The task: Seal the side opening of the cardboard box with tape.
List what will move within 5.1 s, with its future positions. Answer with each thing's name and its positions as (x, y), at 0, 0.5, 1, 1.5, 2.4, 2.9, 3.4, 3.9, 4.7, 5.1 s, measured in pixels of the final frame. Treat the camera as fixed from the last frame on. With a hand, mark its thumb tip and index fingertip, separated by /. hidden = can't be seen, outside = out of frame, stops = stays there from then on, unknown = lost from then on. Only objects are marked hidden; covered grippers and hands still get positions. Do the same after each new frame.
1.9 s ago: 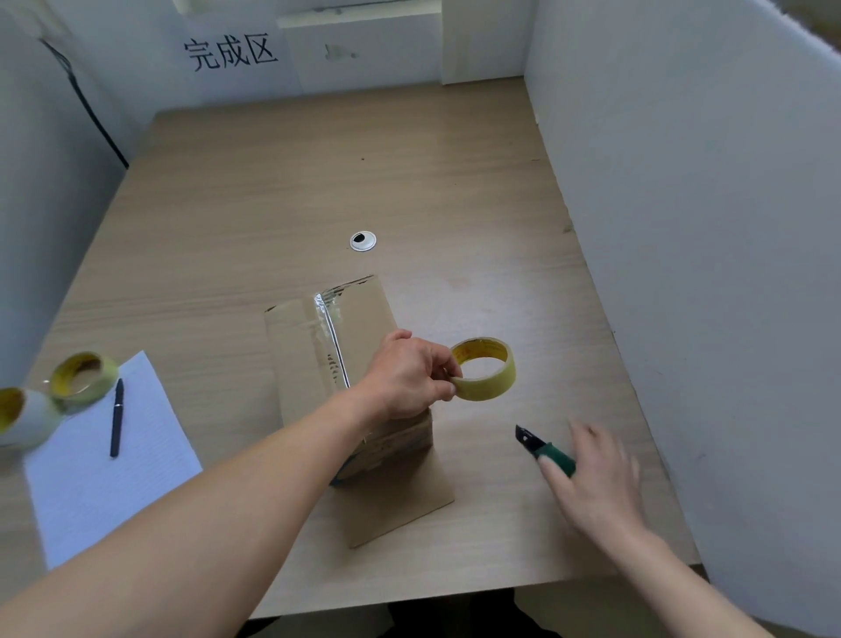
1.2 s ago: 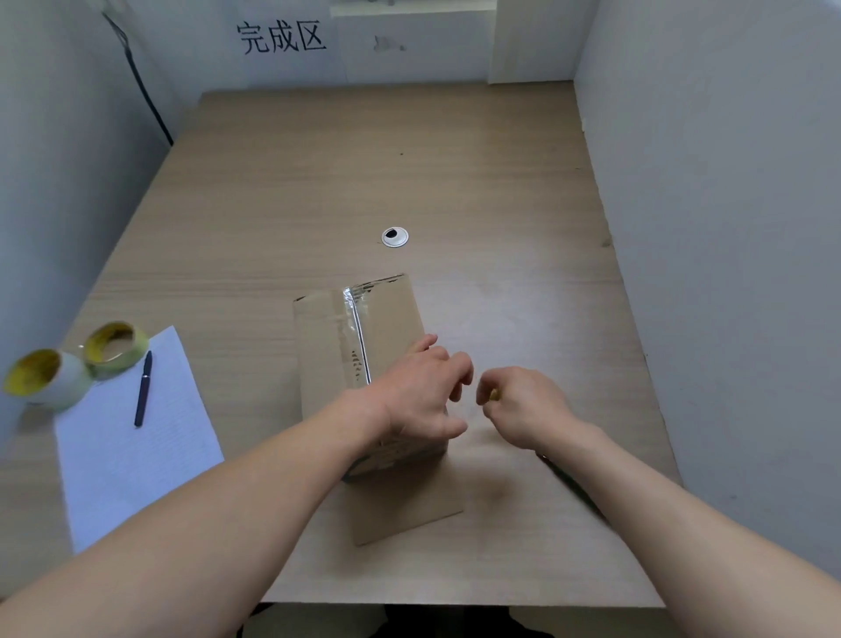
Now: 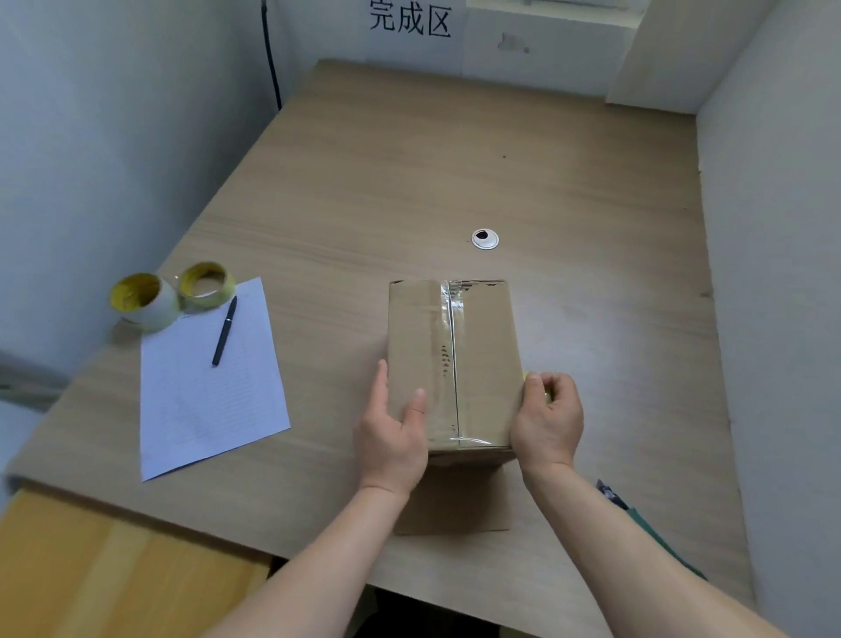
cardboard box with blue print: (452, 372) (462, 364) (448, 348) (422, 326) (459, 332) stops
thin yellowish tape roll: (530, 383) (549, 401) (567, 423) (592, 421) (519, 490) (570, 435) (542, 390) (537, 397) (536, 393) (552, 395)
left hand: (420, 390)/(380, 361) (481, 405)/(431, 332) (490, 391)/(465, 317) (495, 381)/(473, 319) (499, 437)/(504, 447) (387, 382)/(394, 399) (389, 357)/(391, 373) (412, 346)/(389, 295) (504, 390)/(523, 340) (527, 392)/(543, 345)
right hand: (536, 375)/(530, 385) (542, 386)/(538, 393) (589, 395)/(587, 397) (611, 400)/(608, 401) (500, 448)/(497, 456) (539, 400)/(540, 363) (512, 362)/(531, 336) (505, 367)/(519, 321) (514, 375)/(522, 326) (551, 401)/(551, 391)

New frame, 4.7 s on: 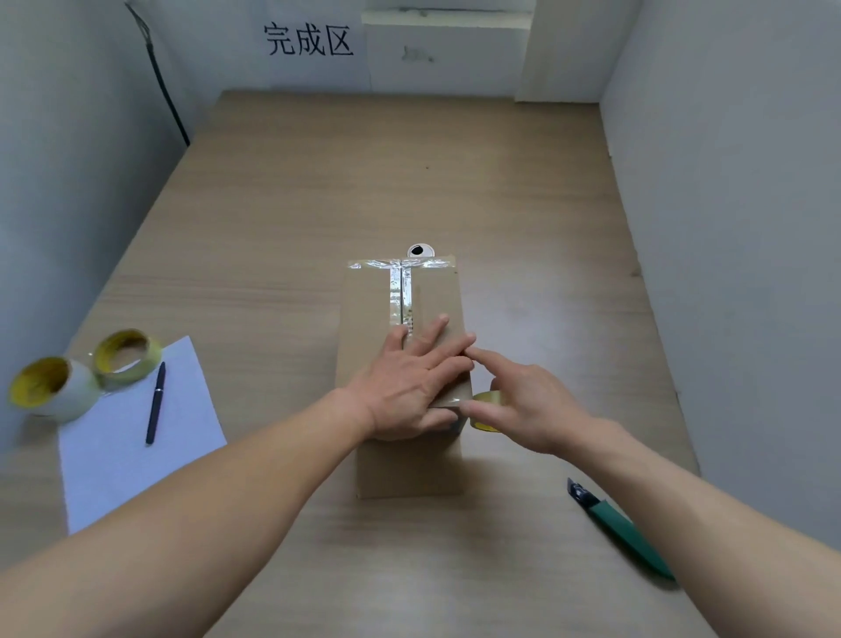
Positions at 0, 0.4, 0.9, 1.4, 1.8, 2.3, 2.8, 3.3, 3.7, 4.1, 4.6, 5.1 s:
thin yellowish tape roll: (488, 412) (500, 409) (512, 371) (517, 368) (519, 366) (522, 365) (523, 363) (513, 370) (498, 388) (503, 379) (509, 367) (515, 355)
green utility knife: (622, 531) (622, 531) (622, 531) (604, 509) (589, 490) (516, 444) (530, 453) (590, 522) stops
left hand: (457, 414)/(468, 358) (478, 414)/(487, 362) (496, 375)/(512, 368) (498, 382)/(505, 377) (502, 384)/(507, 378) (506, 387)/(510, 378) (507, 387)/(512, 379) (511, 382)/(512, 376) (483, 396)/(493, 367) (477, 395)/(481, 369) (466, 402)/(482, 372) (463, 342)/(466, 301)
right hand: (463, 398)/(464, 345) (505, 416)/(503, 405) (507, 385)/(522, 384) (570, 434)/(594, 395) (583, 502)/(579, 505) (506, 441)/(499, 442) (531, 454)/(530, 456) (519, 387)/(527, 339) (504, 398)/(492, 392) (496, 378)/(479, 374) (571, 384)/(575, 384) (524, 356)/(523, 365)

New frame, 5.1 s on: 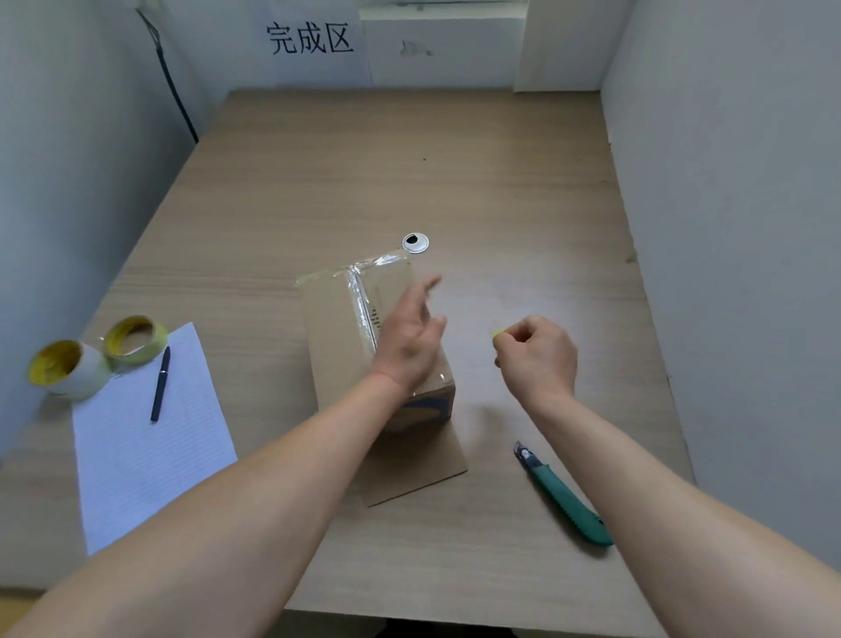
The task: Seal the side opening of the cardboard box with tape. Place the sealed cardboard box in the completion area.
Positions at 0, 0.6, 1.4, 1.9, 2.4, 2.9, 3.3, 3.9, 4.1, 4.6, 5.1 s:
cardboard box with blue print: (374, 349) (379, 348) (391, 347) (392, 347) (387, 348) (387, 353) (389, 351) (384, 351) (378, 258) (367, 358) (377, 344)
thin yellowish tape roll: (502, 338) (516, 400) (535, 484) (534, 501) stops
left hand: (442, 320)/(447, 281) (332, 374)/(302, 357) (343, 361)/(324, 338) (369, 348)/(325, 318) (383, 295)/(341, 255) (382, 282)/(371, 257) (347, 285)/(300, 273) (349, 342)/(343, 343) (315, 294)/(317, 267) (323, 325)/(338, 349) (394, 402)/(340, 311)
right hand: (504, 335)/(503, 344) (448, 330)/(451, 346) (510, 527)/(515, 506) (424, 351)/(454, 333) (416, 357)/(444, 330) (404, 274)/(409, 239) (420, 255)/(445, 234) (435, 333)/(425, 342) (466, 277)/(429, 282) (431, 324)/(421, 345) (410, 376)/(433, 314)

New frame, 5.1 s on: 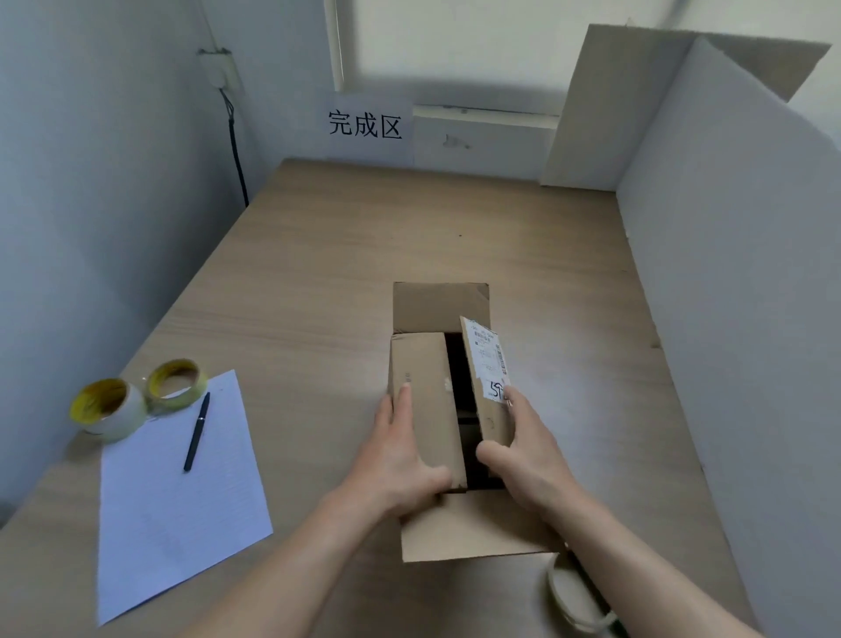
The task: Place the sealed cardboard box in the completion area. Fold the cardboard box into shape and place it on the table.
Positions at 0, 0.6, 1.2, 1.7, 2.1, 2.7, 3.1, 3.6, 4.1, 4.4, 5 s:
cardboard box with blue print: (451, 414) (552, 304) (634, 248) (634, 240) (628, 266) stops
left hand: (458, 474)/(404, 376) (504, 312)/(508, 289) (612, 252)/(597, 229) (609, 247)/(586, 224) (486, 282)/(463, 278) (173, 455)/(144, 449) outside unknown
right hand: (479, 448)/(493, 387) (615, 307)/(614, 291) (701, 250)/(707, 223) (669, 231)/(682, 200) (536, 282)/(535, 253) (261, 408)/(255, 361) outside unknown

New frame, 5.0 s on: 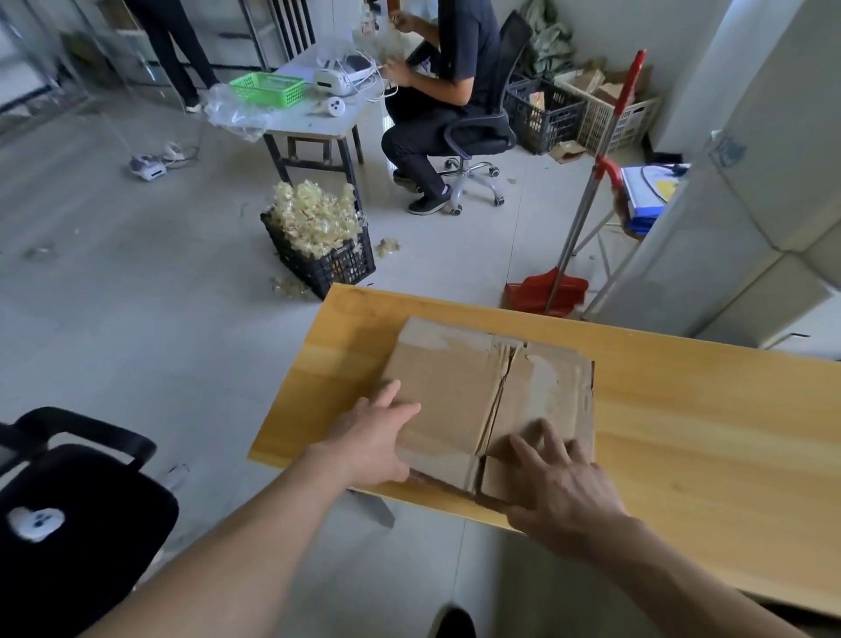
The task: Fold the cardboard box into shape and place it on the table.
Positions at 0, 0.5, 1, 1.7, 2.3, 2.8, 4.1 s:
small cardboard box with white label: (484, 410) (499, 358) (820, 339) outside outside outside outside
left hand: (402, 466)/(417, 398) (448, 346)/(437, 301) (796, 250)/(771, 254) outside outside outside outside
right hand: (506, 505)/(510, 440) (594, 378)/(572, 363) outside outside outside outside outside

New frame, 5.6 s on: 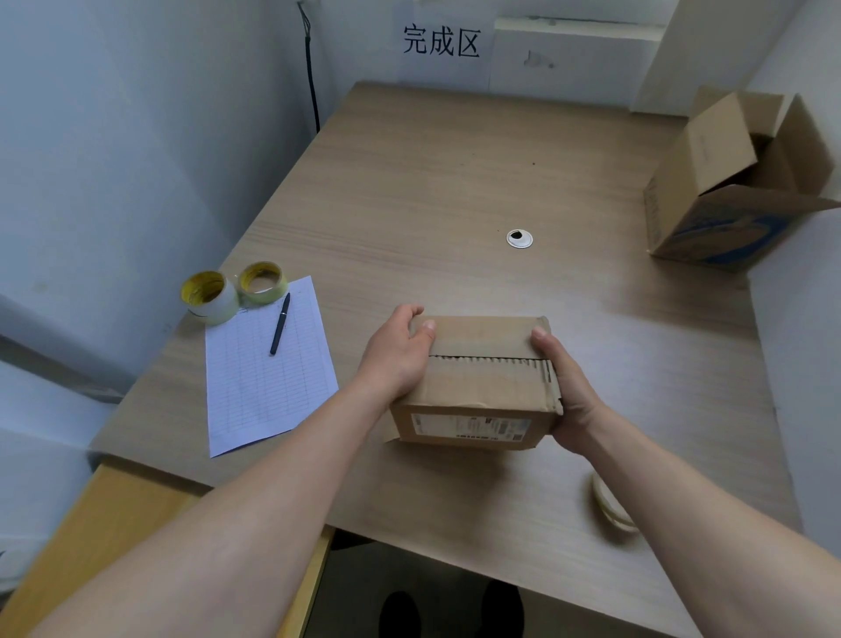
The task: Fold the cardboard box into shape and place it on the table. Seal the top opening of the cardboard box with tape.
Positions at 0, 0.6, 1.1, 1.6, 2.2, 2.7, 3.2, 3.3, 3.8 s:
thin yellowish tape roll: (618, 502) (618, 502) (618, 502) (618, 502) (618, 502) (618, 502) (618, 502) (618, 502) (620, 485)
small cardboard box with white label: (476, 381) (472, 406) (477, 420) (484, 439) (479, 423) (497, 408) (488, 411) stops
left hand: (427, 316)/(420, 301) (423, 350)/(416, 342) (423, 366)/(420, 362) (430, 386)/(429, 380) (433, 362)/(429, 377) (448, 344)/(440, 363) (525, 465)/(513, 379) (529, 463)/(513, 380) (531, 463)/(513, 382)
right hand: (532, 334)/(503, 353) (518, 355)/(502, 380) (545, 351)/(507, 377) (529, 379)/(520, 382) (523, 381)/(525, 358) (542, 342)/(526, 360) (541, 352)/(533, 380) (564, 362)/(548, 370) (646, 517)/(637, 518)

